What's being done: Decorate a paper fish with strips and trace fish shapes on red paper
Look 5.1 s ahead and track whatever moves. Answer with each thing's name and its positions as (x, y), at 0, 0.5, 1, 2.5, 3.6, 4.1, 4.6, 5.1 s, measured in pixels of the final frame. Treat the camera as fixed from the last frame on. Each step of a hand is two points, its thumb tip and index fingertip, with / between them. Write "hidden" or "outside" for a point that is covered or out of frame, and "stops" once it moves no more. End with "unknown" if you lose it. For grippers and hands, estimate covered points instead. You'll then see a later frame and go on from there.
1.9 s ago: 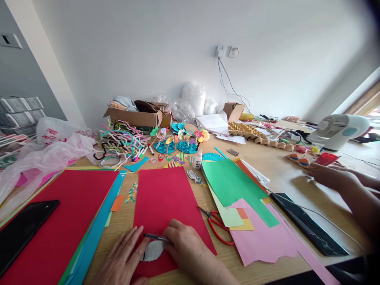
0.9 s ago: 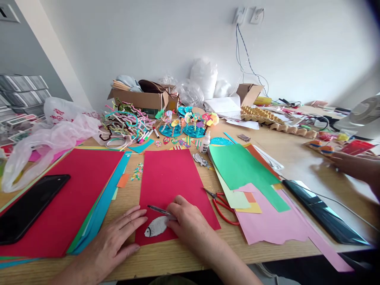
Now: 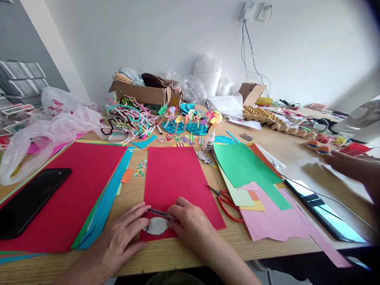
translucent pen with black ends: (163, 214) (165, 214) (164, 214) (167, 216) (216, 234) (209, 231) (190, 229) (190, 229)
left hand: (143, 234)/(150, 224) (141, 234)/(151, 226) (140, 234)/(151, 226) (143, 229)/(156, 233) (158, 221)/(161, 236) (159, 221)/(164, 231) stops
right hand: (170, 222)/(168, 222) (172, 221)/(170, 221) (173, 219)/(171, 222) (175, 222)/(170, 223) (211, 220)/(198, 219) (187, 241)/(180, 246) (178, 226)/(168, 222) (178, 225)/(168, 223)

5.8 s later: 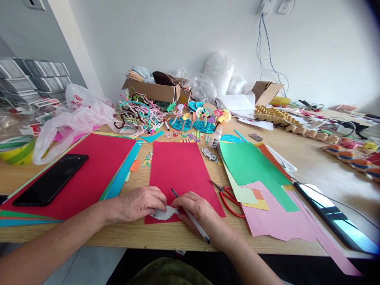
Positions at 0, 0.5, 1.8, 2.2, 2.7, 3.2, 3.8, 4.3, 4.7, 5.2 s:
white paper fish cutout: (164, 213) (164, 214) (160, 215) (160, 215) (158, 215) (157, 215) (155, 216) (155, 214) (155, 213) (164, 213)
translucent pen with black ends: (191, 215) (205, 214) (189, 213) (188, 214) (186, 215) (184, 216) (179, 218) (178, 220) (181, 220) (198, 218)
left hand: (160, 211)/(167, 218) (161, 210)/(168, 216) (160, 208)/(167, 220) (160, 209)/(165, 221) (162, 208)/(165, 221) (163, 208)/(163, 222) (161, 211)/(157, 220) (155, 208)/(162, 210) (155, 208)/(164, 208) (157, 208)/(166, 215)
right hand: (178, 211)/(170, 209) (183, 213)/(176, 214) (174, 221)/(170, 223) (173, 221)/(168, 222) (171, 220)/(166, 222) (168, 220)/(163, 221) (162, 220)/(158, 221) (158, 220)/(156, 220) (162, 220)/(159, 221) (182, 209)/(174, 205)

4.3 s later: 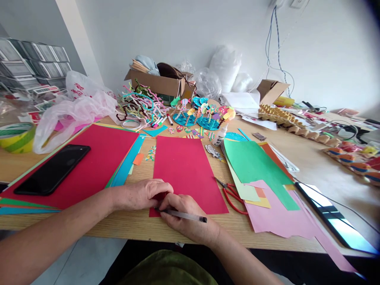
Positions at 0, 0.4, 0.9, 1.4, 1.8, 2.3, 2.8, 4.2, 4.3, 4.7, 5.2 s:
white paper fish cutout: (159, 208) (159, 207) (169, 207) (168, 208) (171, 205) (162, 204) (160, 207) (157, 208) stops
translucent pen with black ends: (183, 215) (187, 214) (203, 213) (196, 216) (194, 214) (182, 191) (179, 195) (175, 196) stops
left hand: (159, 201)/(167, 204) (160, 201)/(169, 202) (161, 201)/(170, 209) (166, 203)/(171, 213) (163, 224)/(172, 211) (176, 238)/(173, 214) (165, 233)/(171, 216) (163, 234)/(170, 219) stops
right hand: (163, 213)/(161, 214) (168, 214)/(165, 214) (187, 204)/(179, 199) (181, 202)/(173, 203) (181, 202)/(175, 204) (168, 201)/(164, 200) (165, 206)/(160, 208) stops

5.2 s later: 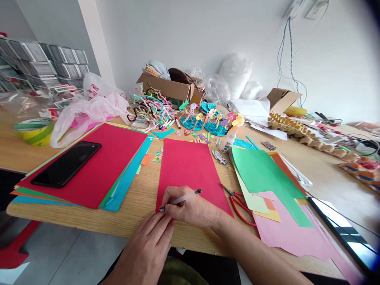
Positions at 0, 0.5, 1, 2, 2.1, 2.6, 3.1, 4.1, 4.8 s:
white paper fish cutout: (163, 210) (163, 210) (163, 209) (167, 209) (167, 210) (170, 209) (170, 207) stops
translucent pen with black ends: (182, 199) (182, 199) (181, 199) (183, 195) (184, 195) (187, 193) (190, 194) (194, 195) (196, 196)
left hand: (167, 235)/(176, 222) (167, 235)/(177, 222) (167, 234)/(176, 222) (166, 231)/(179, 219) (166, 230)/(179, 220) (171, 229)/(179, 218) (173, 229)/(178, 220) (172, 227)/(180, 216) (172, 224)/(179, 214)
right hand: (169, 209)/(164, 211) (170, 209)/(163, 211) (170, 208)/(164, 211) (172, 206)/(166, 208) (172, 206)/(166, 207) (177, 203)/(170, 205) (179, 203)/(174, 204) (183, 204)/(177, 204) (185, 205)/(179, 205)

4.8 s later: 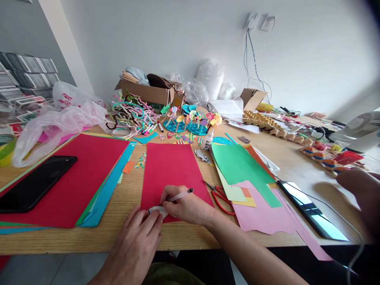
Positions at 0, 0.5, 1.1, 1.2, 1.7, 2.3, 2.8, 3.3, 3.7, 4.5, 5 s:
translucent pen with black ends: (178, 196) (182, 198) (188, 200) (188, 199) (189, 200) (190, 198) (192, 198) (193, 198) (194, 202) (193, 214) (193, 214)
left hand: (157, 228)/(164, 216) (159, 227)/(167, 217) (160, 225)/(169, 215) (161, 224)/(169, 216) (164, 224)/(169, 217) (163, 226)/(170, 214) (163, 224)/(172, 210) (165, 222)/(172, 209) (165, 223)/(173, 210) (164, 223)/(173, 216) (164, 224)/(172, 215)
right hand: (168, 206)/(162, 208) (171, 207)/(165, 209) (177, 209)/(172, 211) (178, 210)/(172, 211) (179, 210)/(173, 211) (181, 207)/(176, 209) (183, 207)/(178, 207) (185, 206)/(180, 207) (183, 207)/(179, 207) (181, 214)/(175, 216) (180, 216)/(174, 217)

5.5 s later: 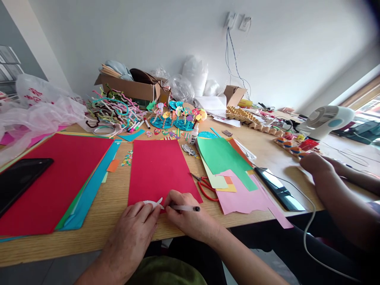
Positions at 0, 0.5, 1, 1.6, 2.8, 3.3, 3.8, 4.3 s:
translucent pen with black ends: (183, 207) (186, 211) (188, 208) (186, 208) (182, 204) (179, 202) (178, 200) (176, 205)
left hand: (153, 218)/(162, 207) (151, 220)/(162, 207) (151, 220)/(162, 208) (151, 219)/(162, 207) (149, 218)/(158, 210) (147, 217)/(159, 210) (145, 217)/(158, 210) (139, 215)/(157, 210)
right hand: (171, 208)/(167, 212) (173, 212)/(170, 216) (173, 210)/(171, 214) (173, 211)/(170, 215) (170, 209)/(165, 212) (166, 207)/(161, 210) stops

